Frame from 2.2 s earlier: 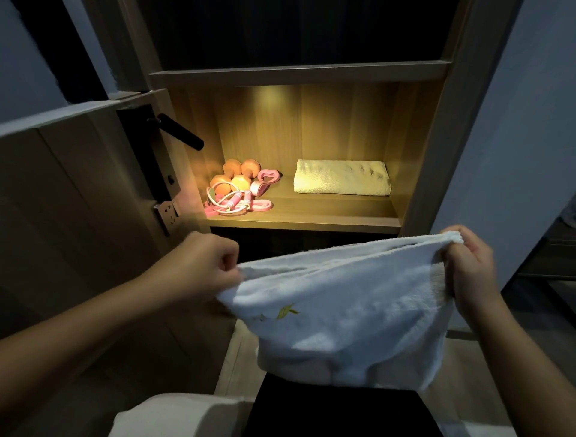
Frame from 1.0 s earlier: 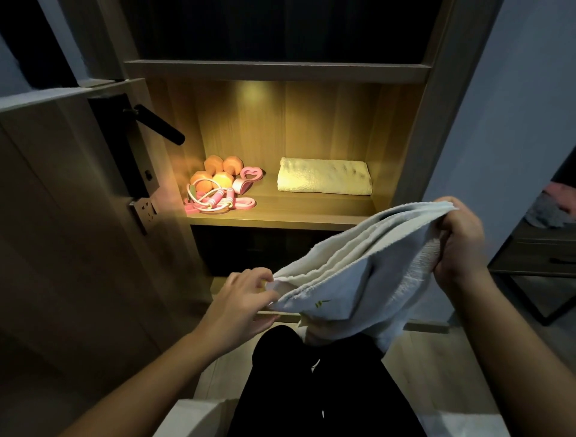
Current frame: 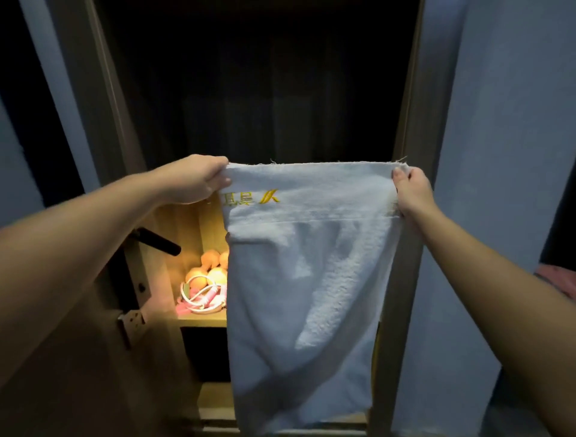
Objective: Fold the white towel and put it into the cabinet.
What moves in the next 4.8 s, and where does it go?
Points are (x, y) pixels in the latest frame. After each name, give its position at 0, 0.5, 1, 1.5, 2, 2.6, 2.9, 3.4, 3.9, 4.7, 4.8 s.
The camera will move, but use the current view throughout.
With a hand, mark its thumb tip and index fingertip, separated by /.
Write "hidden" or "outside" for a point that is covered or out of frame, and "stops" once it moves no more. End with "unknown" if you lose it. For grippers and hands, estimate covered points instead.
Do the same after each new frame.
white towel with gold logo: (306, 293) (322, 281) (308, 313) (316, 315) (337, 306) (302, 272) (308, 275) (317, 240) (311, 255) (324, 413) outside
left hand: (229, 180)/(220, 186) (246, 178)/(241, 184) (237, 218)/(234, 223) (229, 238)/(237, 241) (265, 264)/(276, 257) (256, 165)/(258, 178) (238, 160)/(238, 176) (255, 116)/(257, 136) (248, 156)/(247, 172) (214, 322)/(227, 335) (202, 344)/(221, 352)
right hand: (396, 168)/(393, 178) (397, 164)/(402, 171) (375, 208)/(378, 214) (366, 199)/(361, 202) (381, 179)/(372, 190) (379, 163)/(380, 173) (381, 153)/(381, 162) (384, 106)/(382, 118) (378, 150)/(379, 159) (425, 308)/(416, 316) (447, 330)/(430, 336)

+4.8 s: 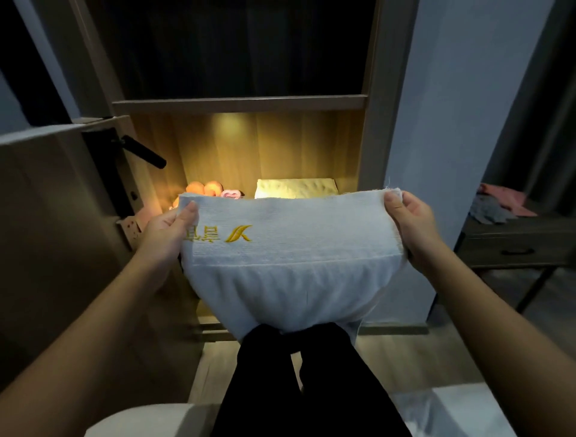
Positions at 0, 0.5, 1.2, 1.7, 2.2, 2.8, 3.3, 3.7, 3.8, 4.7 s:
white towel with gold logo: (293, 268) (308, 312) (310, 389) (308, 390) (307, 403) (307, 402) (306, 392) (302, 387) (303, 388) (305, 394)
left hand: (195, 203)/(211, 216) (67, 194)/(135, 187) (236, 293)/(236, 305) (235, 313)/(237, 325) (233, 337)/(226, 346) (237, 327)/(229, 328) (235, 309)/(228, 319) (288, 301)/(280, 315) (290, 302)/(278, 314) (253, 302)/(238, 323)
right hand: (386, 190)/(374, 199) (525, 167)/(449, 183) (359, 294)/(367, 308) (351, 308)/(352, 311) (353, 327)/(358, 336) (348, 318)/(349, 329) (350, 299)/(359, 303) (297, 299)/(302, 313) (296, 297)/(302, 313) (321, 302)/(329, 317)

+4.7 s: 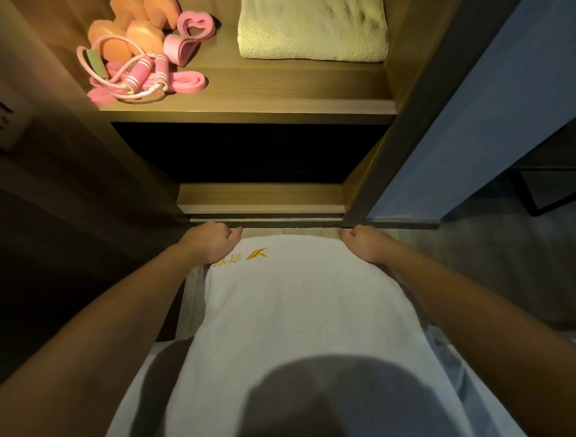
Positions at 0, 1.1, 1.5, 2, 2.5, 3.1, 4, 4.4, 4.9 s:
white towel with gold logo: (311, 342) (302, 347) (302, 345) (302, 356) (301, 362) (295, 356) (289, 320) (301, 322) (305, 326)
left hand: (242, 226)/(224, 252) (207, 309)/(202, 315) (210, 341)/(207, 348) (199, 402)/(200, 365) (191, 389)/(244, 374) (189, 404)/(196, 408) (202, 304)/(198, 307) (308, 312)/(300, 279) (300, 308)/(296, 280)
right hand: (338, 229)/(345, 242) (321, 298)/(330, 262) (323, 295)/(333, 261) (314, 297)/(323, 263) (305, 302)/(309, 267) (299, 303)/(305, 268) (297, 265)/(303, 241) (358, 291)/(368, 269) (427, 343)/(409, 337)

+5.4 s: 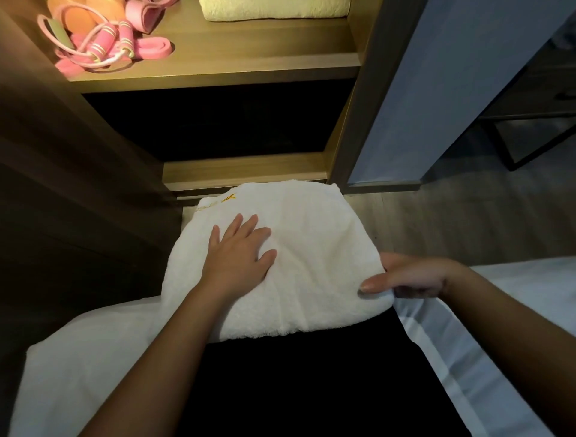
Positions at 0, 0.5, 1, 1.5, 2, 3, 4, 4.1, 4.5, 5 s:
white towel with gold logo: (279, 261) (287, 263) (284, 269) (280, 263) (276, 269) (265, 271) (267, 263) (268, 264) (274, 268) (282, 272)
left hand: (272, 246)/(270, 226) (262, 243)/(260, 219) (255, 276)/(255, 238) (232, 319)/(235, 293) (241, 344)/(244, 285) (175, 273)/(212, 265) (243, 323)/(247, 296) (242, 326)/(246, 298) (262, 271)/(257, 250) (197, 251)/(188, 273)
right hand: (364, 285)/(336, 271) (376, 269)/(339, 279) (367, 276)/(351, 281) (365, 269)/(361, 273) (331, 269)/(321, 240) (225, 312)/(205, 266) (308, 317)/(296, 290) (305, 315)/(294, 292) (290, 269)/(296, 240) (339, 228)/(353, 237)

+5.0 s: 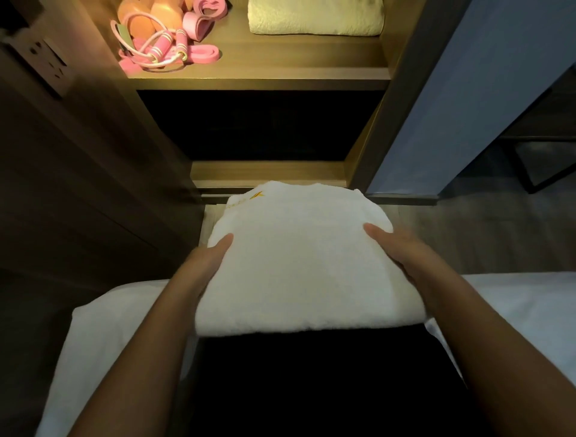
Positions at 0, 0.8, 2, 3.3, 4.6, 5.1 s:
white towel with gold logo: (308, 261) (311, 289) (313, 280) (310, 264) (302, 241) (301, 231)
left hand: (231, 234)/(218, 256) (237, 212)/(240, 231) (235, 214)/(225, 233) (238, 209)/(234, 229) (225, 223)/(221, 237) (238, 207)/(233, 215)
right hand: (365, 222)/(377, 235) (365, 202)/(362, 224) (367, 208)/(370, 223) (374, 202)/(371, 225) (382, 216)/(385, 231) (358, 203)/(361, 213)

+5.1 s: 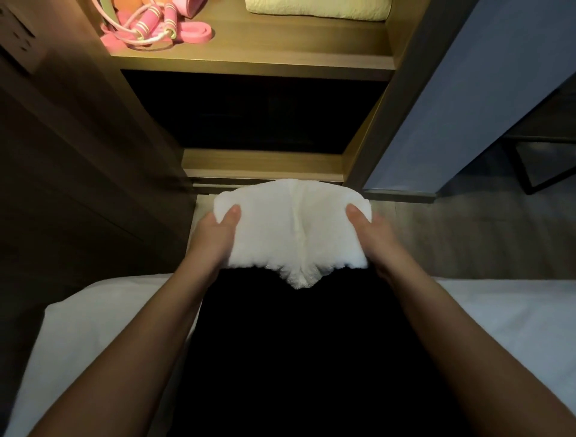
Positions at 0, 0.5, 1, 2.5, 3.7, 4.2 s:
white towel with gold logo: (293, 230) (297, 227) (294, 250) (285, 268) (293, 223) (291, 224)
left hand: (226, 203)/(221, 210) (203, 207)/(200, 212) (202, 261)/(191, 243) (175, 248)/(174, 248) (203, 186)/(202, 193) (279, 210)/(275, 182)
right hand: (355, 203)/(357, 213) (389, 209)/(384, 218) (388, 255)/(396, 242) (399, 226)/(394, 219) (375, 189)/(375, 183) (318, 203)/(318, 181)

